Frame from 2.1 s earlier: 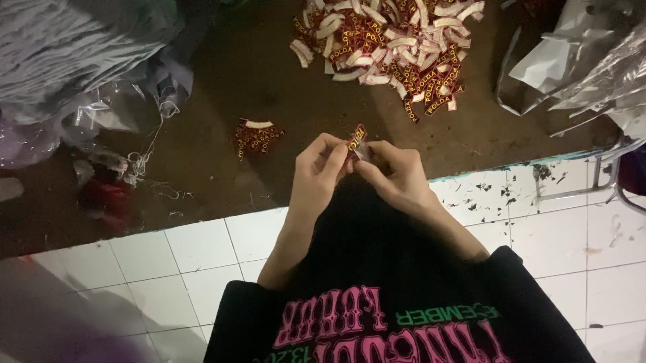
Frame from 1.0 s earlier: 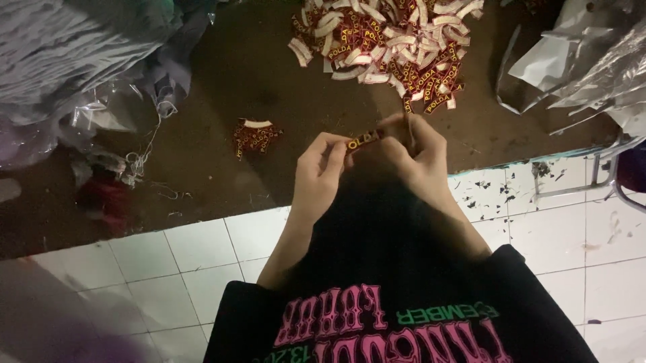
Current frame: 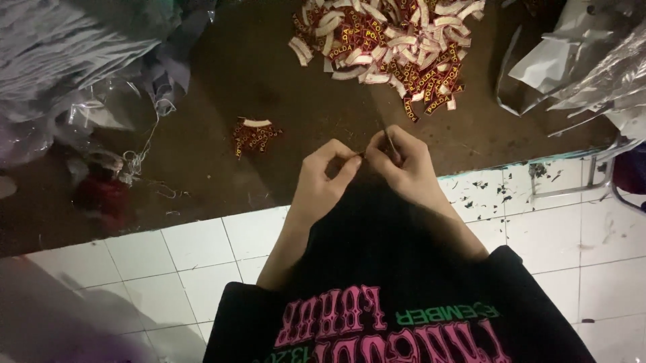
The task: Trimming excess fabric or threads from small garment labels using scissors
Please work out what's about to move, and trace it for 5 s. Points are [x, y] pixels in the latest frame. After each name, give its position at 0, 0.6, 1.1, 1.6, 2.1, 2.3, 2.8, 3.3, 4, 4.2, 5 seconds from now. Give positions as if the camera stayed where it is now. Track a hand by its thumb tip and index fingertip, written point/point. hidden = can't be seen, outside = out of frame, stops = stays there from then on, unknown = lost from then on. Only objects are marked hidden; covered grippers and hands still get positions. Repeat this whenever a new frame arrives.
small metal thread snips: [392, 146] [374, 148] [376, 147] [377, 146] [378, 145] [398, 136] [385, 156] [373, 158] [373, 157] [366, 159] [370, 153]
maroon POLDA label with yellow letters: [360, 155] [345, 156] [252, 134] hidden hidden hidden hidden hidden hidden hidden hidden
maroon POLDA label with yellow letters: hidden hidden hidden [405, 81] [350, 129] [363, 144] [353, 130] [358, 139] [361, 133] stops
left hand: [359, 159]/[359, 164] [336, 159]/[338, 159] [257, 137]/[238, 126] [324, 141]/[317, 131] [353, 139]/[357, 139] [355, 156]/[360, 155] [326, 144]/[340, 136] [332, 149]/[350, 146] [333, 147]/[343, 151] [334, 149]/[345, 153] [338, 149]/[344, 144]
right hand: [370, 154]/[370, 155] [356, 154]/[357, 155] [410, 108]/[417, 105] [393, 86]/[410, 82] [359, 155]/[366, 139] [374, 144]/[374, 136] [373, 171]/[383, 145] [360, 170]/[373, 149] [360, 174]/[369, 152] [355, 171]/[364, 151] [361, 165]/[369, 147]

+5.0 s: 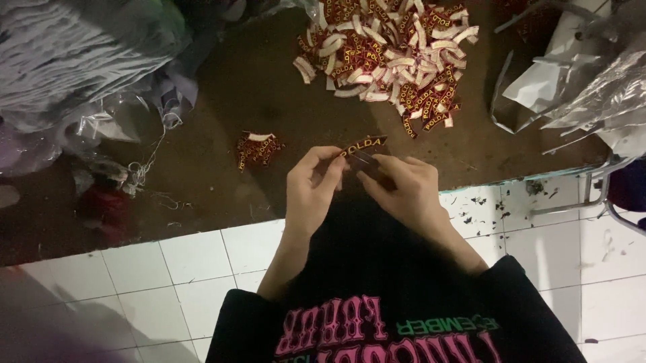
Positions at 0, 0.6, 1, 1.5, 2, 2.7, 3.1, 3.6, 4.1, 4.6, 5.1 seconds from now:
small metal thread snips: [371, 166] [363, 168] [400, 144] [373, 164] [370, 160] [364, 162] [370, 158] [364, 158] [380, 158] [353, 166] [366, 155]
maroon POLDA label with yellow letters: [362, 145] [363, 150] [360, 158] [350, 145] [352, 149] [350, 146] [343, 144] [343, 144] [339, 145] [345, 150] [334, 144]
left hand: [341, 161]/[347, 157] [337, 160]/[344, 159] [350, 166]/[357, 160] [334, 155]/[347, 149] [338, 157]/[351, 156] [336, 154]/[348, 150] [334, 156]/[340, 147] [339, 159]/[348, 158] [334, 156]/[343, 150] [347, 163]/[347, 158] [327, 154]/[335, 152]
right hand: [362, 178]/[370, 160] [353, 177]/[368, 162] [372, 159]/[371, 152] [362, 176]/[376, 160] [358, 171]/[366, 160] [357, 174]/[362, 156] [363, 171]/[372, 153] [355, 171]/[363, 159] [365, 165]/[374, 145] [358, 158]/[353, 155] [358, 169]/[369, 147]

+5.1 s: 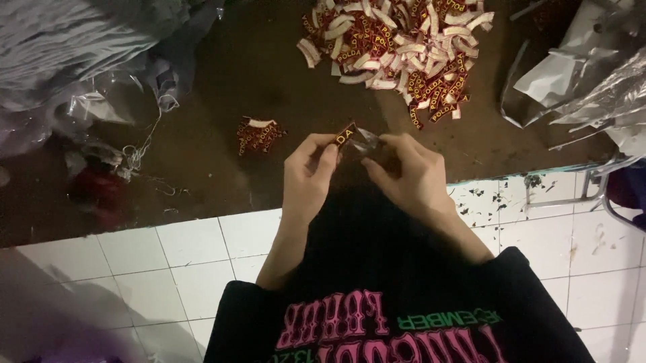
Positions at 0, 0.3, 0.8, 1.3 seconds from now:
small metal thread snips: [374, 148] [380, 146] [395, 143] [404, 146]
maroon POLDA label with yellow letters: [343, 137] [342, 138] [348, 141] [359, 168]
right hand: [366, 163]/[379, 141] [368, 161]/[385, 138] [385, 154]/[389, 135] [380, 154]/[379, 155]

